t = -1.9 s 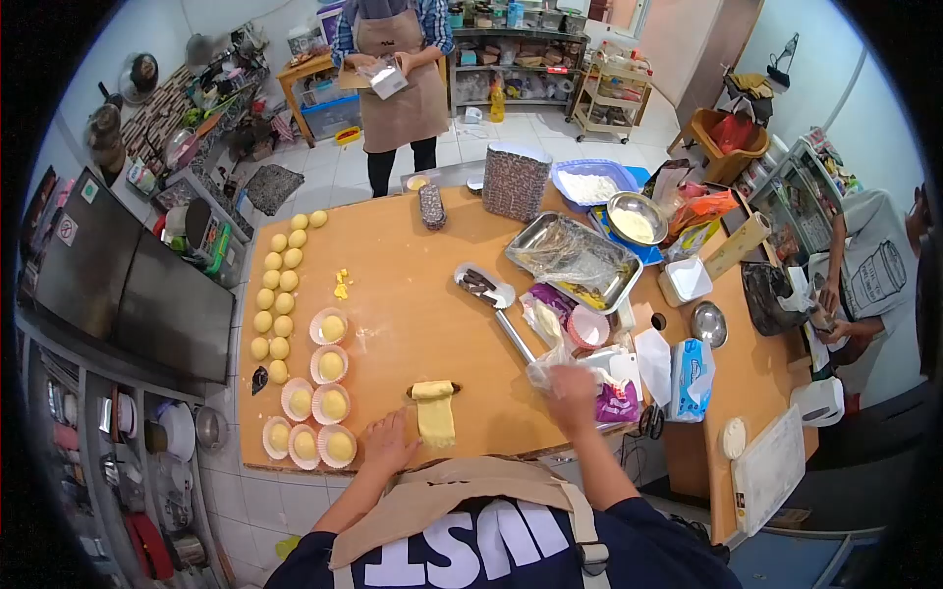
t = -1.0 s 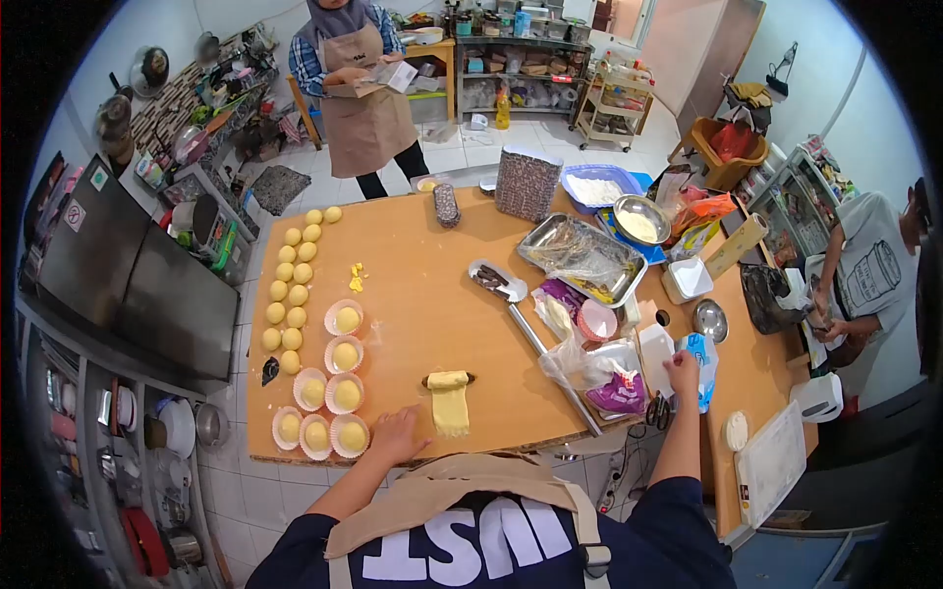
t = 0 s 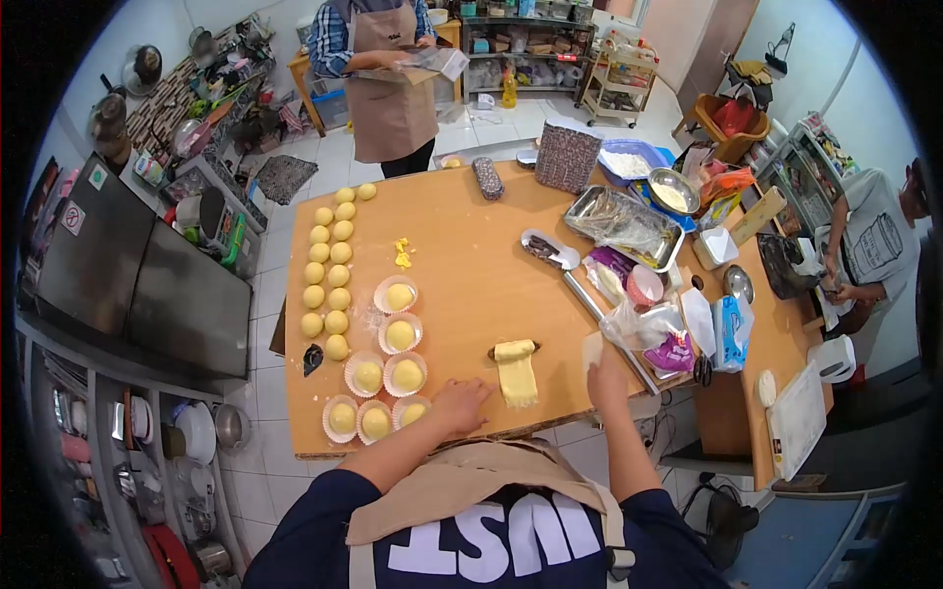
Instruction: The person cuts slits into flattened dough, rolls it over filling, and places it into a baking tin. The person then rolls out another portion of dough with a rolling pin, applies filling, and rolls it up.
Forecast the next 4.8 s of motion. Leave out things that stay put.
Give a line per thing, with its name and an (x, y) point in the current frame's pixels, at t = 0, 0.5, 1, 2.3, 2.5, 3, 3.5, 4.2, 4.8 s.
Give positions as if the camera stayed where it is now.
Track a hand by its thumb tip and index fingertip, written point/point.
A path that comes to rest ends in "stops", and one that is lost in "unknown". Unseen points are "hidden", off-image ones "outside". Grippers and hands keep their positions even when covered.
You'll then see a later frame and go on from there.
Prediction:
white plastic dough scraper: (592, 352) (508, 376) (500, 372) (508, 378) (506, 375) (504, 377) (514, 379) stops
left hand: (484, 421)/(492, 384) (497, 416)/(497, 386) (489, 414)/(490, 396) (493, 425)/(493, 389) (493, 423)/(496, 386) (491, 428)/(502, 398) stops
right hand: (593, 367)/(602, 351) (512, 394)/(520, 357) (503, 389)/(513, 349) (513, 393)/(521, 355) (509, 389)/(517, 350) (512, 394)/(516, 352) (518, 394)/(526, 356) (517, 393)/(524, 354) (526, 394)/(529, 352)

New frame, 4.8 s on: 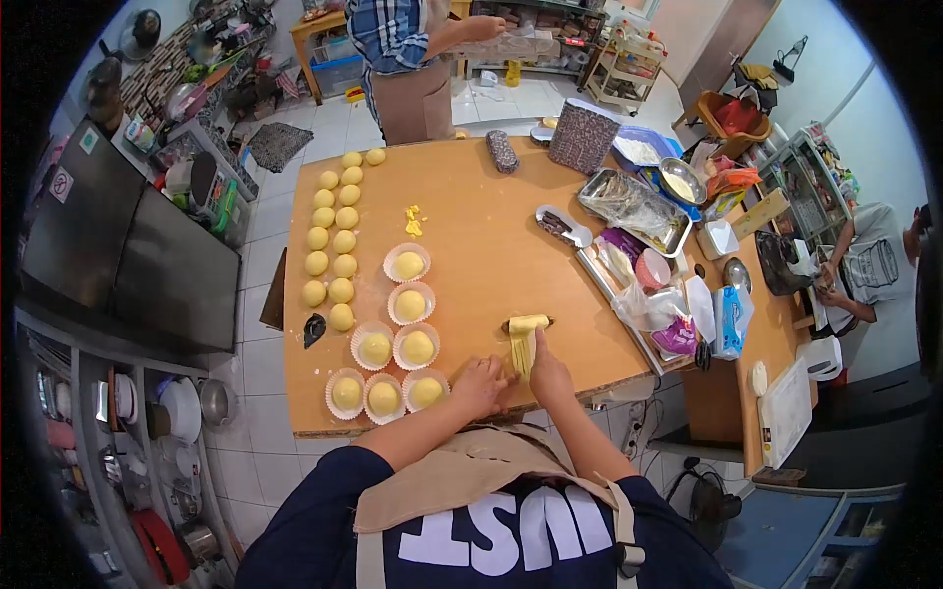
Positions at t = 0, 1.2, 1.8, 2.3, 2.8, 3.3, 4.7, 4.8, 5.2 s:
white plastic dough scraper: (532, 350) (535, 352) (532, 352) (539, 366) (538, 352) (540, 372) (545, 358) (543, 351) (545, 366)
right hand: (540, 369)/(544, 327) (542, 364)/(545, 328) (543, 367)/(540, 325) (545, 385)/(550, 345) (547, 362)/(547, 322) (546, 391)/(550, 351) (553, 373)/(554, 334) (553, 364)/(553, 325) (551, 379)/(555, 343)

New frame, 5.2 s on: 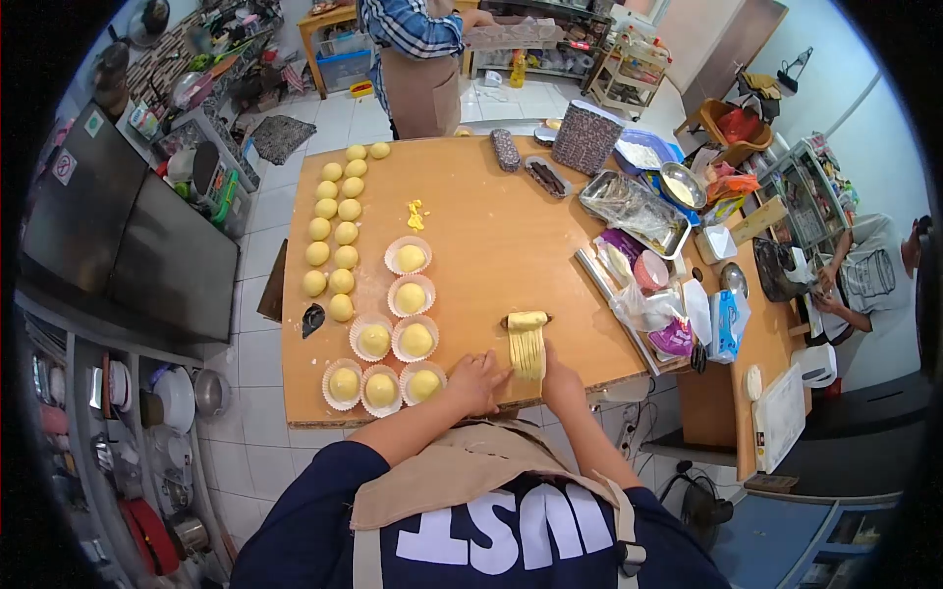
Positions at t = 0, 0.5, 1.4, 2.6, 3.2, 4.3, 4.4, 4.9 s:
white plastic dough scraper: (542, 362) (555, 356) (585, 348) stops
yellow dough roll with chocolate filling: (526, 339) (526, 339) (528, 342) (540, 355) (544, 363) (537, 381) (538, 372) (534, 367)
left hand: (495, 408)/(512, 367) (496, 409)/(510, 368) (545, 343)/(534, 296) (550, 377)/(539, 337) (551, 389)/(543, 352) (525, 395)/(526, 368) (524, 389)/(527, 359) (522, 384)/(518, 353)
right hand: (548, 375)/(553, 339) (558, 371)/(569, 334) (616, 378)/(640, 348) (645, 369)/(660, 338) (627, 361)/(636, 333) (555, 388)/(540, 362) (557, 383)/(542, 354) (552, 378)/(542, 344)

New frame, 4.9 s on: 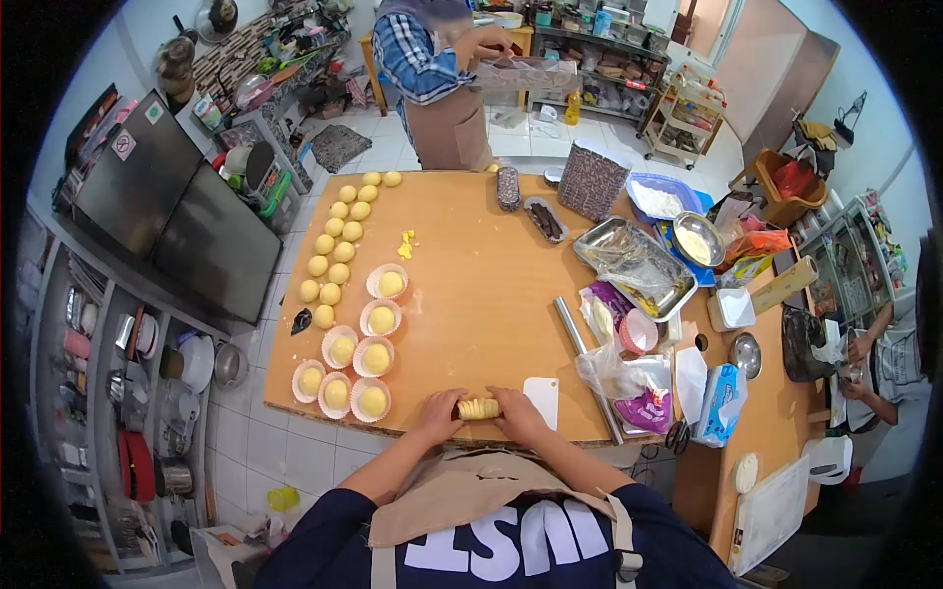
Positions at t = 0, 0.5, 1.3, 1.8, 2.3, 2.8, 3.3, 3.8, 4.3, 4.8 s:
stack of patterned oblong paper liners: (508, 187) (508, 187) (508, 187) (508, 187) (508, 187) (508, 187) (508, 187) (505, 192) (480, 303) (478, 353)
left hand: (464, 423)/(465, 392) (458, 425)/(461, 393) (455, 435)/(460, 403) (463, 431)/(460, 402) (471, 441)/(449, 390) (472, 447)/(444, 392) (473, 449)/(447, 395) (471, 446)/(449, 395) (469, 425)/(441, 391) (488, 372)/(468, 346)
right hand: (494, 425)/(491, 389) (492, 426)/(492, 391) (491, 432)/(505, 397) (497, 433)/(500, 390) (539, 352)/(544, 318) (525, 279)/(527, 266) (511, 227)/(508, 195) (498, 224)/(499, 207) (486, 328)/(499, 298) (483, 390)/(495, 338)

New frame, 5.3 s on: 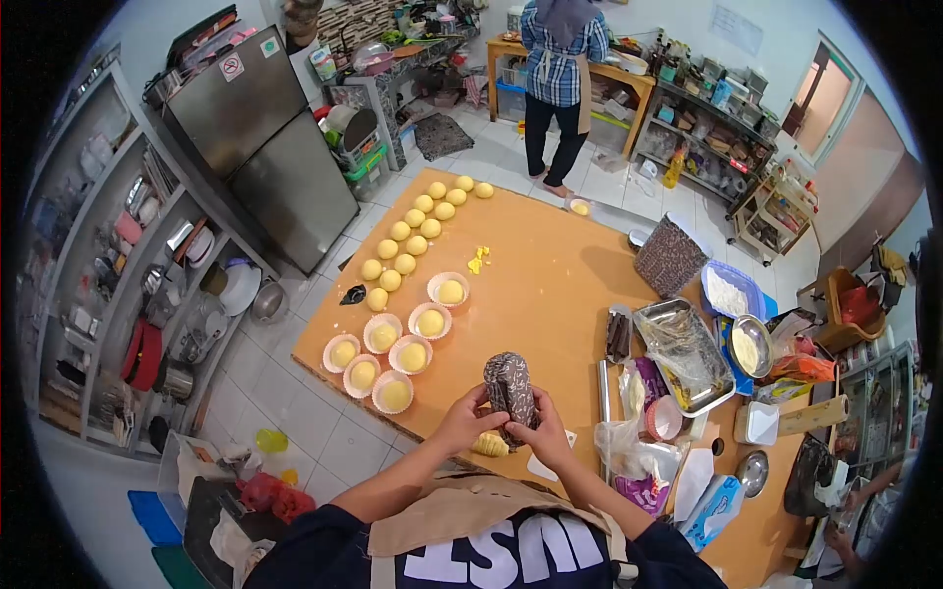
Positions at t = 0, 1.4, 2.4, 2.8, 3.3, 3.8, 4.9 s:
stack of patterned oblong paper liners: (510, 395) (476, 423) (475, 373) (445, 367) (442, 377) (444, 387) (468, 397)
patterned oblong paper liner: hidden (606, 298) (578, 303) stops
left hand: (505, 415)/(503, 385) (469, 432)/(466, 417) (463, 388)/(465, 360) (428, 381)/(435, 358) (420, 388)/(433, 363) (422, 402)/(435, 373) (453, 410)/(466, 397)
right hand: (507, 426)/(522, 388) (595, 325)/(616, 293) (468, 402)/(475, 383) (434, 390)/(437, 380) (421, 401)/(433, 391) (418, 397)/(428, 388) (464, 420)/(470, 420)

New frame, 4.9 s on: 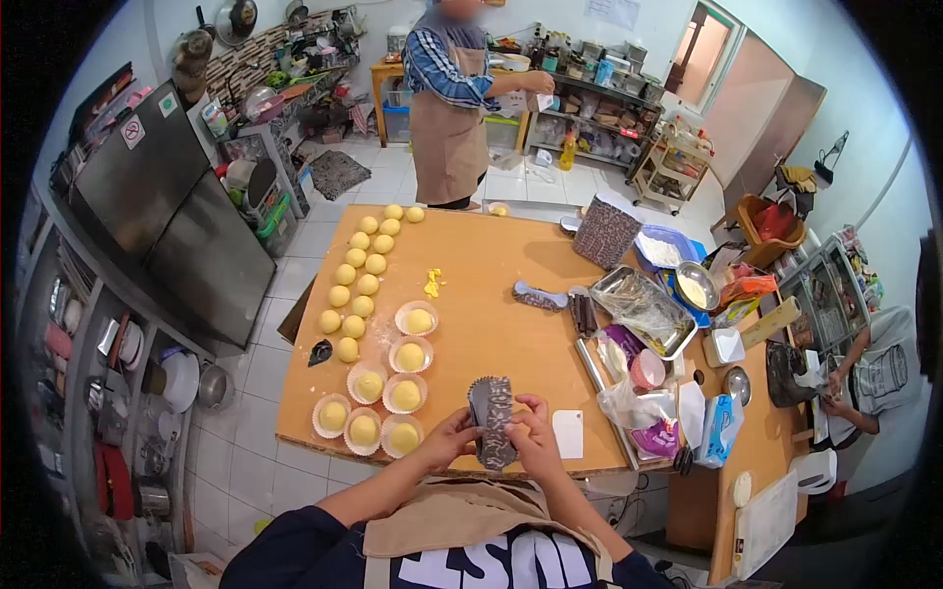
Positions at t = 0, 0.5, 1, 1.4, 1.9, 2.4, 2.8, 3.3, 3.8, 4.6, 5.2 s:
yellow dough roll with chocolate filling: (506, 452) (506, 452) (511, 452) (507, 451) (508, 430) (499, 411) stops
stack of patterned oblong paper liners: (480, 412) (504, 313) stops
patterned oblong paper liner: (498, 423) (519, 396) (504, 408) stops
left hand: (482, 428)/(485, 412) (490, 376)/(476, 364) (499, 469)/(510, 444) (499, 459)/(510, 437) (492, 435)/(499, 408) (487, 413)/(492, 394) (484, 408)/(490, 388) (484, 407)/(487, 390) (484, 407)/(477, 382) (489, 404)/(484, 389) (471, 394)/(465, 389)
right hand: (504, 430)/(509, 428) (528, 415)/(528, 407) (526, 457)/(523, 436) (524, 457)/(518, 435) (525, 434)/(522, 404) (517, 417)/(513, 397) (514, 410)/(515, 387) (517, 412)/(517, 391) (527, 409)/(525, 388) (527, 407)/(527, 392) (529, 403)/(531, 399)

